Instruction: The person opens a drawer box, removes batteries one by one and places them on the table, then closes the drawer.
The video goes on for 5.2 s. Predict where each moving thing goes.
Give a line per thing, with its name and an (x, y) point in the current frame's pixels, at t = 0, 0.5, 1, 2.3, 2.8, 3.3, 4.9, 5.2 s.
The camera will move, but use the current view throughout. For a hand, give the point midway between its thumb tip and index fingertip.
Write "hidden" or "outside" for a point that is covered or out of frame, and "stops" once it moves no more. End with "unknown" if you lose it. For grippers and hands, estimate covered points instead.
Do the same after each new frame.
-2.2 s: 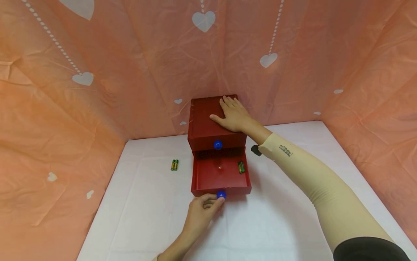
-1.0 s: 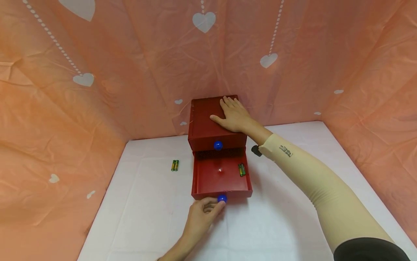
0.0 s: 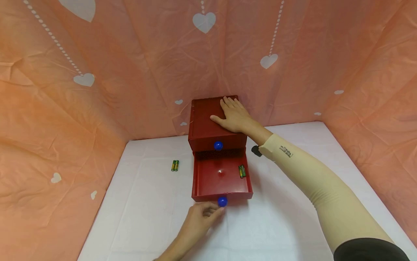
left hand: (221, 211) (219, 210) (218, 197) (231, 170) (235, 170) stops

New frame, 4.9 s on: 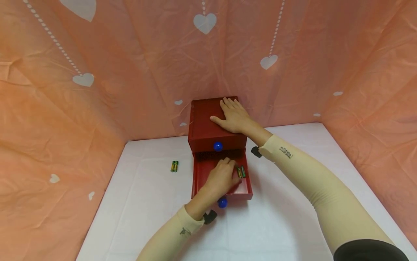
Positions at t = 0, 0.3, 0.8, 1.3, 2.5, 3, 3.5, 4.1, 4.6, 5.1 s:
green and yellow battery: (239, 173) (238, 173) (236, 172) (230, 170) (203, 168) (194, 171) (183, 172) (175, 175) (171, 178) (169, 181)
left hand: (236, 173) (236, 173) (234, 173) (228, 171) (201, 171) (191, 172) (181, 174) (172, 177) (169, 178) (167, 182)

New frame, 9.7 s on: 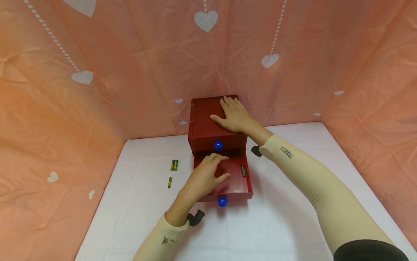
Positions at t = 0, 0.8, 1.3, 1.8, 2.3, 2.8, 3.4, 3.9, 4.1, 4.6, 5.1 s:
green and black battery: (244, 171) (244, 171) (244, 171) (243, 170) (243, 170) (243, 171) (241, 170) (239, 169) (236, 169) (228, 168) (216, 168)
left hand: (227, 168) (237, 168) (240, 169) (240, 170) (240, 170) (239, 170) (239, 170) (237, 171) (234, 170) (226, 169) (214, 170)

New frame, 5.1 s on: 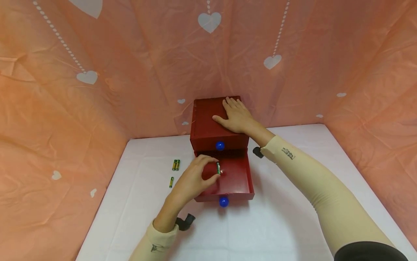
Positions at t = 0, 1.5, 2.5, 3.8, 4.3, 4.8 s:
green and black battery: (218, 168) (187, 172) (177, 176) (175, 181) stops
left hand: (216, 170) (185, 173) (175, 178) (171, 182) stops

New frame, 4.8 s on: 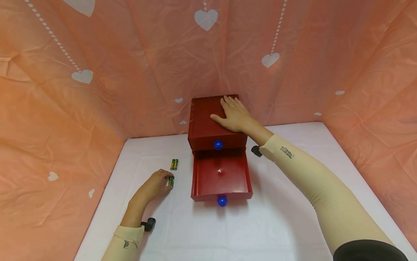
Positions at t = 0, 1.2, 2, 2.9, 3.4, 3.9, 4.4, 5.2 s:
left hand: (170, 183) (170, 180) (181, 176) (196, 180) (209, 193) (224, 208) (232, 218) (228, 225)

